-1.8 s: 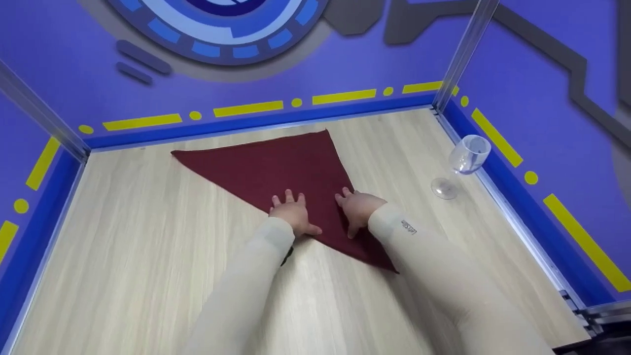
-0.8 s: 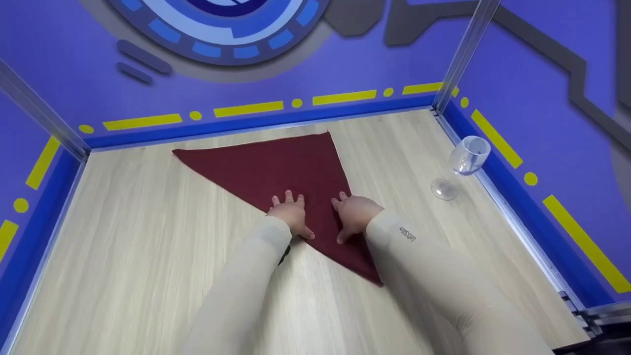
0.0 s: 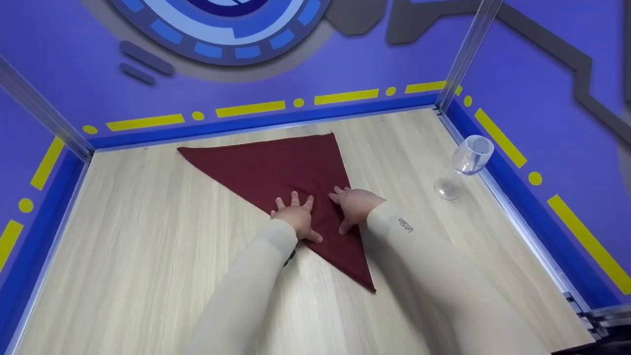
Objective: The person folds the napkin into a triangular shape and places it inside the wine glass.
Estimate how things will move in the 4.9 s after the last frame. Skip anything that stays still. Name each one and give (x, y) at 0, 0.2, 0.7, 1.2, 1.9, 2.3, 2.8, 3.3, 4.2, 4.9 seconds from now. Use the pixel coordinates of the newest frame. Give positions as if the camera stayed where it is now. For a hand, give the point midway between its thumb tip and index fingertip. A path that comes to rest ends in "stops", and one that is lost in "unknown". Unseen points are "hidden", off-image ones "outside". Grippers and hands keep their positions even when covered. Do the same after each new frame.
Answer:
left hand: (321, 220) (319, 221) (315, 221) (312, 224) (319, 224) (314, 224) (312, 224) (307, 226) unknown
right hand: (337, 216) (336, 215) (335, 208) (333, 205) (332, 201) (332, 202) (333, 203) (334, 204) (335, 197) (335, 202)

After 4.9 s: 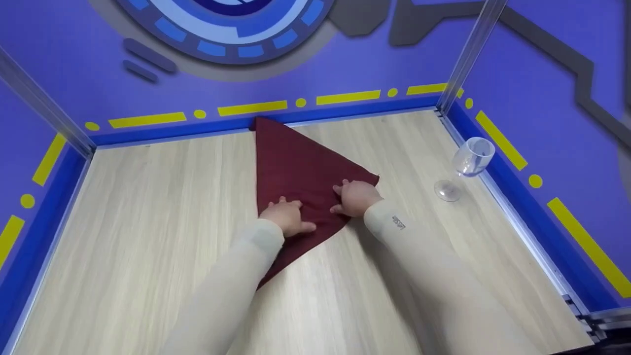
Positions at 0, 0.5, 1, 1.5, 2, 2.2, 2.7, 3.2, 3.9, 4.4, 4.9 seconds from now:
right hand: (336, 202) (336, 204) (341, 201) (340, 205) (339, 206) (339, 207) (341, 214) (336, 201) (337, 206) (335, 211) (336, 202)

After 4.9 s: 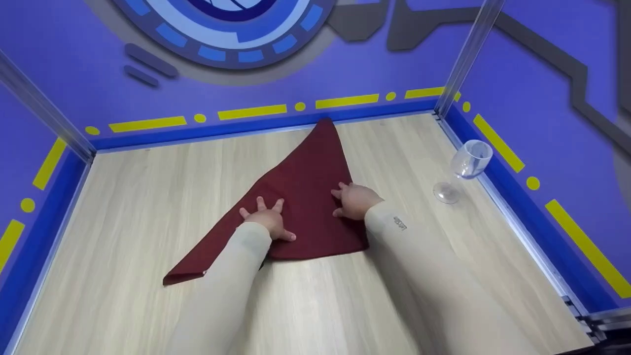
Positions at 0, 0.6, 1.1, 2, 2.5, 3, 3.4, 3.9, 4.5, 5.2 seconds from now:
left hand: (293, 220) (292, 221) (292, 221) (305, 225) (303, 225) (300, 224) (293, 227) stops
right hand: (336, 205) (336, 208) (336, 209) (327, 214) (326, 215) (324, 216) (328, 214) (328, 214) (327, 216) (327, 220)

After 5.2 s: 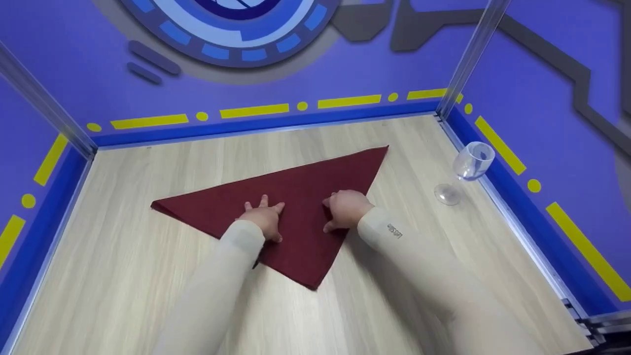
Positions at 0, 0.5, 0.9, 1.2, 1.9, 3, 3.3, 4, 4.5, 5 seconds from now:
left hand: (289, 224) (294, 228) (293, 228) (298, 233) (297, 231) (298, 257) (297, 273) (300, 282) (300, 276) (295, 267)

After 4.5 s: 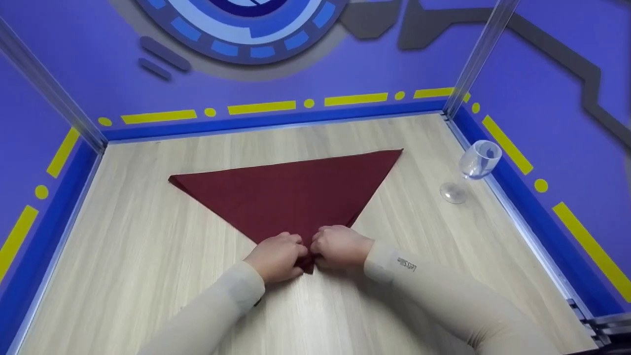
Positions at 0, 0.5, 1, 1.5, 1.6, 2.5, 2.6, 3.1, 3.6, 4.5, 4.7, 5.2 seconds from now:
left hand: (305, 271) (300, 262) (307, 264) (303, 264) (302, 262) (302, 265) (302, 263) (300, 256) (296, 254) (300, 259) (299, 257) (297, 251)
right hand: (323, 260) (326, 257) (320, 260) (321, 261) (321, 259) (317, 265) (317, 265) (320, 253) (318, 249) (316, 258) (317, 256) (321, 247)

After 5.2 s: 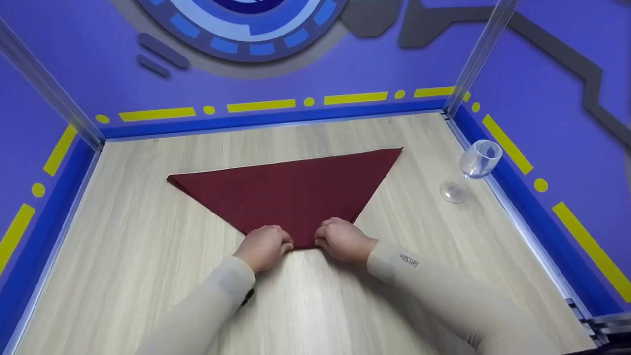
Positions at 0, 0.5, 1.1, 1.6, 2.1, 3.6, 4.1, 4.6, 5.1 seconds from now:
left hand: (296, 250) (291, 247) (291, 251) (287, 246) (284, 241) (279, 237) (279, 243) (278, 243) unknown
right hand: (321, 246) (322, 243) (323, 249) (324, 242) (326, 236) (328, 230) (327, 237) (329, 235) (332, 227)

